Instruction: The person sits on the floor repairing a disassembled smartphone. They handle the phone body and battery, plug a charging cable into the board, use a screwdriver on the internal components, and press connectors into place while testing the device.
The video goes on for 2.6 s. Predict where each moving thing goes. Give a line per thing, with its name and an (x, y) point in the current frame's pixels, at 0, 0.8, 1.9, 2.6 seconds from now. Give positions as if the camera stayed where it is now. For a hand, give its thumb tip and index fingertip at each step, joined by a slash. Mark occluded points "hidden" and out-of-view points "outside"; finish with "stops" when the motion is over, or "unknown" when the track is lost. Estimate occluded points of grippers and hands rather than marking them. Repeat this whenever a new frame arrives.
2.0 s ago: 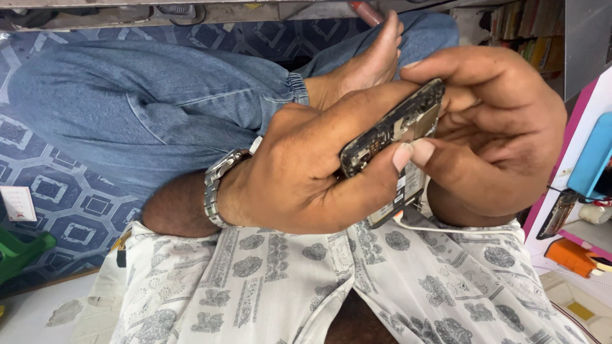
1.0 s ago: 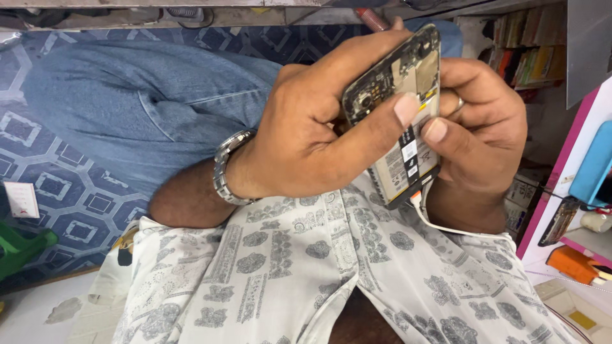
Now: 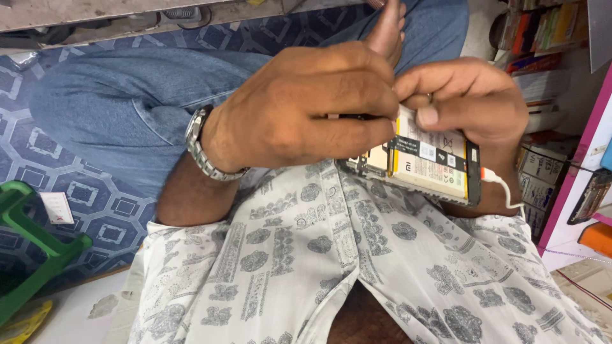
disassembled black smartphone: (406, 155) (392, 44) (413, 93) (405, 84)
white charging cable: (512, 204) (508, 144) (542, 186) (537, 190)
left hand: (369, 137)/(384, 124) (359, 51)/(358, 33) (345, 84)/(367, 61) (360, 63)/(378, 31)
right hand: (433, 115)/(392, 109) (480, 16)/(416, 42) (470, 118)/(460, 99) (452, 102)/(447, 85)

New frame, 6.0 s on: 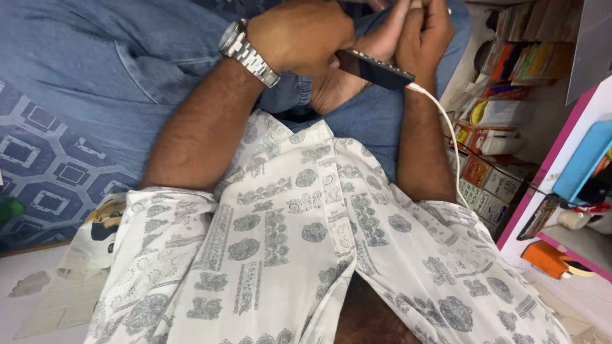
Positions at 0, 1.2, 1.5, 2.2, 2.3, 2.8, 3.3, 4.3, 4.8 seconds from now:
disassembled black smartphone: (373, 69) (387, 67) (387, 68) (388, 54) (388, 55) (384, 60) (383, 60) (372, 68) (371, 65)
white charging cable: (453, 139) (467, 132) (468, 134) (478, 129) (477, 127) (470, 118) (467, 118) (459, 128) (471, 159)
left hand: (330, 66)/(333, 55) (344, 65)/(344, 54) (345, 63)/(342, 57) (340, 48)/(335, 38) (340, 51)/(335, 42) (338, 57)/(338, 48) (334, 56)/(334, 48) (335, 65)/(330, 57) (325, 55)/(330, 54)
right hand: outside outside/(394, 17) outside/(397, 17) (334, 140)/(336, 142) (339, 192)/(344, 183) (557, 310)/(415, 324) (547, 281)/(427, 314) (558, 335)/outside (317, 184)/(310, 179)

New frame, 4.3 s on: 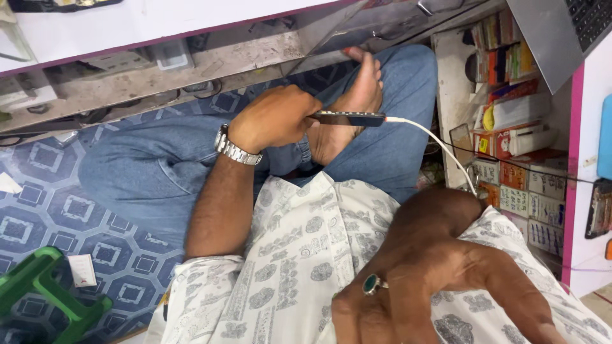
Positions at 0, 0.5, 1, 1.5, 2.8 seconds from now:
white charging cable: (443, 145) (466, 170) (475, 186) (479, 180) (475, 169)
right hand: (554, 330)/outside (321, 229)/(314, 226) (326, 108)/(326, 89) (312, 99)/(318, 85) (306, 96)/(314, 90)

